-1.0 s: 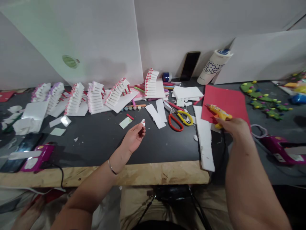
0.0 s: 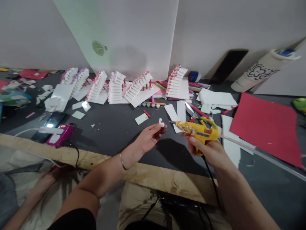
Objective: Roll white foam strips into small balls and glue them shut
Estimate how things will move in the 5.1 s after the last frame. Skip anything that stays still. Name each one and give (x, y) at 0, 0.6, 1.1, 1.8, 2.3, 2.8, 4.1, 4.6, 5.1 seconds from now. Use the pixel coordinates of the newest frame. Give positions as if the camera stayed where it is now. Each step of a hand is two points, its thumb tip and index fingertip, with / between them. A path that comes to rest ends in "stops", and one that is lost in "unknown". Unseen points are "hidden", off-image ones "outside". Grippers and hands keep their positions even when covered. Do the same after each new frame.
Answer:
yellow hot glue gun: (203, 133) (192, 136) (190, 136) (191, 135) (196, 134) (189, 135) (182, 148) stops
small rolled white foam ball: (162, 123) (163, 124) (162, 124) (163, 124) (162, 124) (164, 126) (159, 121) (166, 131) (166, 131)
left hand: (162, 124)/(162, 126) (164, 125)/(163, 127) (164, 125)/(164, 127) (163, 126)/(164, 127) (163, 126)/(163, 127) (165, 127)/(164, 129) (160, 122)/(160, 124) (167, 133)/(165, 135) (168, 131)/(167, 133)
right hand: (188, 138)/(184, 140) (181, 142)/(180, 147) (179, 142)/(188, 155) (180, 141)/(188, 154) (183, 140)/(183, 147) (179, 140)/(180, 147) (190, 148)/(197, 155) (170, 129)/(164, 124) (170, 130)/(167, 132)

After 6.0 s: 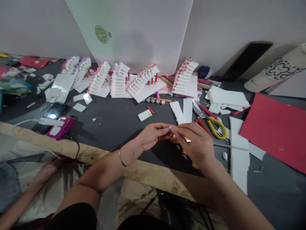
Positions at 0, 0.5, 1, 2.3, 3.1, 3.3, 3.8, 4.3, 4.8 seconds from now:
left hand: (173, 130)/(173, 128) (173, 130)/(174, 128) (171, 128)/(171, 126) (174, 129)/(174, 125) (173, 131)/(173, 125) (172, 132)/(174, 127) (174, 131)/(173, 123) (174, 133)/(172, 125) (171, 127)/(170, 120)
right hand: (176, 130)/(171, 130) (176, 133)/(172, 132) (174, 134)/(170, 129) (174, 129)/(174, 129) (175, 132)/(187, 132) (175, 133)/(184, 133) (174, 130)/(171, 127) (187, 127)/(184, 129) (184, 125)/(179, 123)

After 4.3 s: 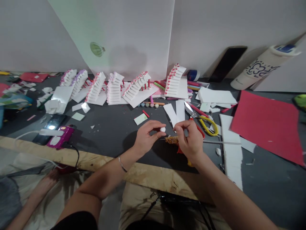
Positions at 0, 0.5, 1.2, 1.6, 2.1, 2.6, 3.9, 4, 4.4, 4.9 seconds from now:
small rolled white foam ball: (163, 130) (161, 125) (157, 125) (162, 127) (161, 126) (159, 125) (149, 124) (148, 124) hidden hidden
left hand: (166, 134)/(165, 126) (164, 129)/(163, 122) (157, 120)/(158, 130) (162, 127)/(164, 127) (161, 126)/(163, 127) (161, 124)/(159, 128) (148, 116)/(150, 115) (149, 116)/(150, 115) (161, 125)/(161, 124) (131, 109)/(135, 105)
right hand: (178, 127)/(176, 129) (176, 125)/(171, 124) (176, 127)/(177, 137) (169, 129)/(168, 129) (170, 128)/(169, 125) (197, 114)/(194, 125) (189, 120)/(190, 114) (187, 120)/(187, 116) (162, 133)/(159, 125) (162, 130)/(166, 134)

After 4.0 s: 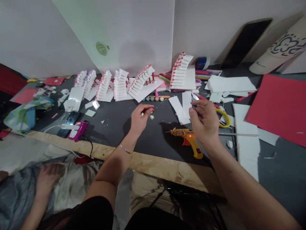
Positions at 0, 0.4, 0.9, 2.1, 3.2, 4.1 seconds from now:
small rolled white foam ball: (152, 117) hidden hidden (162, 118) (160, 120) (159, 118)
left hand: (152, 109)/(153, 108) (163, 117)/(164, 116) (134, 102)/(138, 99) (163, 119)/(161, 120) (159, 121)/(162, 120) (159, 120)/(160, 118)
right hand: (191, 111)/(190, 106) (165, 124)/(162, 118) (165, 121)/(169, 126) (225, 94)/(223, 102) (202, 143)/(196, 141) (212, 143)/(207, 142)

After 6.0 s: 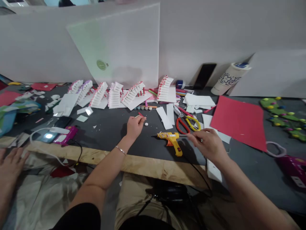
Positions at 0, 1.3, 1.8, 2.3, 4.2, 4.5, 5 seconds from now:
yellow hot glue gun: (172, 139) (171, 136) (170, 133) (216, 131) (215, 136) stops
white foam strip: (170, 114) (155, 116) (144, 110) (147, 112) (166, 145) stops
white foam strip: hidden hidden hidden (151, 109) (165, 140) stops
red foam sheet: (240, 121) (240, 121) (240, 121) (240, 121) (240, 114) (239, 114) (222, 109)
left hand: (144, 118)/(144, 121) (146, 118)/(147, 118) (141, 114)/(139, 114) (144, 116)/(143, 116) (154, 148)/(157, 147) stops
right hand: (187, 134)/(189, 140) (167, 139)/(175, 136) (175, 143)/(174, 139) (214, 140)/(216, 137) (214, 111)/(220, 116) (213, 111)/(221, 117) unknown

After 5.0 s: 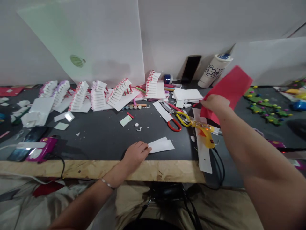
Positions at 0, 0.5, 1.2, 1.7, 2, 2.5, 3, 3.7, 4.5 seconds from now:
white foam strip: (161, 146) (161, 147) (156, 143) (153, 133) (154, 134) (153, 134) (153, 131) (153, 137) (153, 141)
white foam strip: (158, 142) (158, 143) hidden hidden hidden (156, 135) (168, 122) (173, 122) (173, 122)
red foam sheet: (208, 102) (191, 98) (194, 104) stops
left hand: (147, 151)/(150, 150) (148, 152)/(151, 151) (143, 146)/(144, 147) (142, 134)/(142, 135) (143, 136)/(142, 137) (146, 137)/(144, 131) (140, 129)/(142, 130) (141, 137)/(144, 138) (142, 142)/(141, 144)

